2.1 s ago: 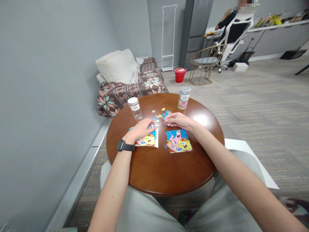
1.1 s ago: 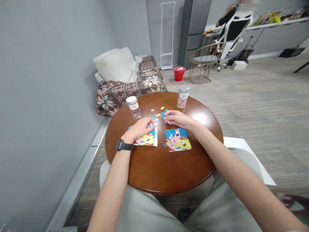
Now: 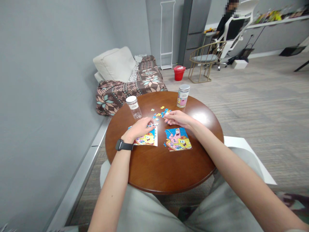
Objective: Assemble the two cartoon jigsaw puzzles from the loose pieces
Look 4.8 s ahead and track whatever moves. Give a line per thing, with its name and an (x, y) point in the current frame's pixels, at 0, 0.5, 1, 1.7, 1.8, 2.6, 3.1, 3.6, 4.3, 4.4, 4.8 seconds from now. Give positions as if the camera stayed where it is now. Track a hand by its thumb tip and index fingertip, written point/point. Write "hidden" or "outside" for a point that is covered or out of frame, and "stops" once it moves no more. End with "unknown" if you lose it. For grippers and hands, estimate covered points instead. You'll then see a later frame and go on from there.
small multicolored jigsaw piece: hidden hidden hidden hidden hidden (163, 125) (162, 126) (163, 126) (165, 132) stops
left hand: (155, 127)/(153, 125) (155, 127)/(153, 125) (155, 127)/(153, 125) (155, 127)/(153, 126) (155, 127)/(153, 126) (156, 125)/(154, 125) (161, 129)/(161, 127) (161, 126)/(161, 127) (153, 128)/(155, 127) stops
right hand: (164, 117)/(164, 118) (169, 110)/(173, 115) (165, 119)/(162, 116) (164, 120)/(164, 117) (163, 120)/(165, 117) (163, 125)/(162, 121) (163, 125)/(162, 121) (161, 125)/(161, 122) (166, 134)/(160, 127) (165, 134)/(164, 130) (164, 133)/(162, 130)

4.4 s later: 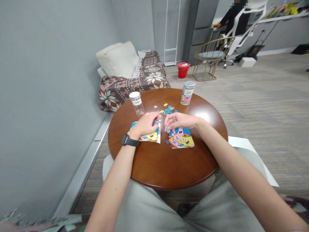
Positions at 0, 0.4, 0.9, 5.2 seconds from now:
small multicolored jigsaw piece: (168, 130) (166, 129) (165, 142) hidden
right hand: (168, 131)/(166, 127) (167, 130)/(164, 126) (166, 143)/(165, 144) (155, 152)/(150, 156)

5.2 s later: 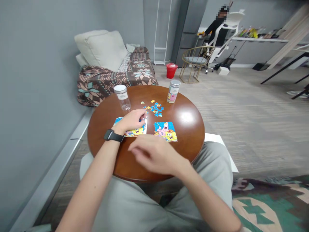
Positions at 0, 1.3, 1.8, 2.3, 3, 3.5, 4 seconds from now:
left hand: (142, 121)/(144, 121) (155, 145)/(154, 139) (153, 144)/(154, 139) (156, 143)/(154, 139) (158, 139)/(154, 136) (154, 140)/(154, 139) (156, 144)/(155, 139)
right hand: (139, 146)/(134, 150) (162, 131)/(160, 133) stops

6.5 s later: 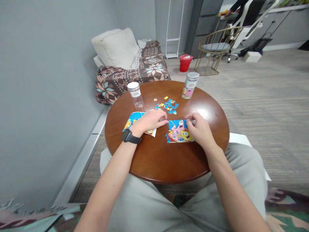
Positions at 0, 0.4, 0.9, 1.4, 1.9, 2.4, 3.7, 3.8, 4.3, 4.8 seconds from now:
cartoon reference picture sheet: (141, 124) (142, 124) (142, 126) (147, 127) stops
left hand: (169, 122)/(165, 122) (162, 116)/(162, 117) (150, 122)/(150, 117) (156, 123)/(153, 118) (156, 117)/(152, 118) (149, 110)/(148, 116) (152, 113)/(149, 118) (152, 113)/(150, 118) (153, 113)/(150, 118) (154, 116)/(150, 118)

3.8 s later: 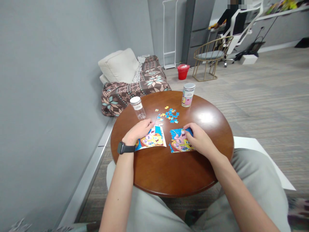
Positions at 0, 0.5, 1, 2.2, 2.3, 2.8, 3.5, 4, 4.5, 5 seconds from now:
small blue jigsaw piece: (161, 123) (161, 123) (161, 123) (161, 124) (161, 124) (172, 128) (176, 133) (172, 136) (170, 138) (169, 138)
left hand: (154, 123)/(152, 128) (155, 123)/(152, 128) (156, 126)/(153, 128) (160, 125)/(160, 126) (160, 125)/(160, 125) (171, 128)/(171, 128) (177, 137)/(175, 133) (169, 140)/(167, 140) (160, 135)/(164, 137) (160, 135)/(164, 138)
right hand: (187, 132)/(184, 131) (187, 132)/(184, 131) (187, 132)/(184, 131) (186, 132)/(184, 131) (186, 132)/(184, 131) (186, 132)/(184, 131) (178, 138)/(176, 132) (175, 138)/(172, 138) (171, 139)/(171, 140) (170, 138)/(169, 140)

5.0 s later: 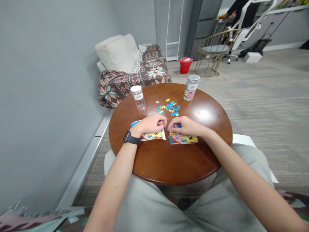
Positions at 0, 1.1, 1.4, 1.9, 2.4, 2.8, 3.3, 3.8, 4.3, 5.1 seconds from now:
left hand: (160, 127)/(163, 129) (160, 127)/(163, 130) (161, 127)/(163, 130) (160, 127)/(163, 130) (161, 120)/(163, 120) (159, 120)/(154, 121) (163, 120)/(157, 122) (160, 117)/(159, 116) (160, 118)/(159, 114) (161, 118)/(160, 117)
right hand: (170, 130)/(168, 132) (170, 130)/(168, 131) (170, 130)/(167, 131) (170, 129)/(169, 130) (174, 121)/(172, 122) (178, 116)/(176, 118) (184, 117)/(176, 114) (183, 116)/(177, 116) (184, 115)/(180, 114) (183, 114)/(180, 114)

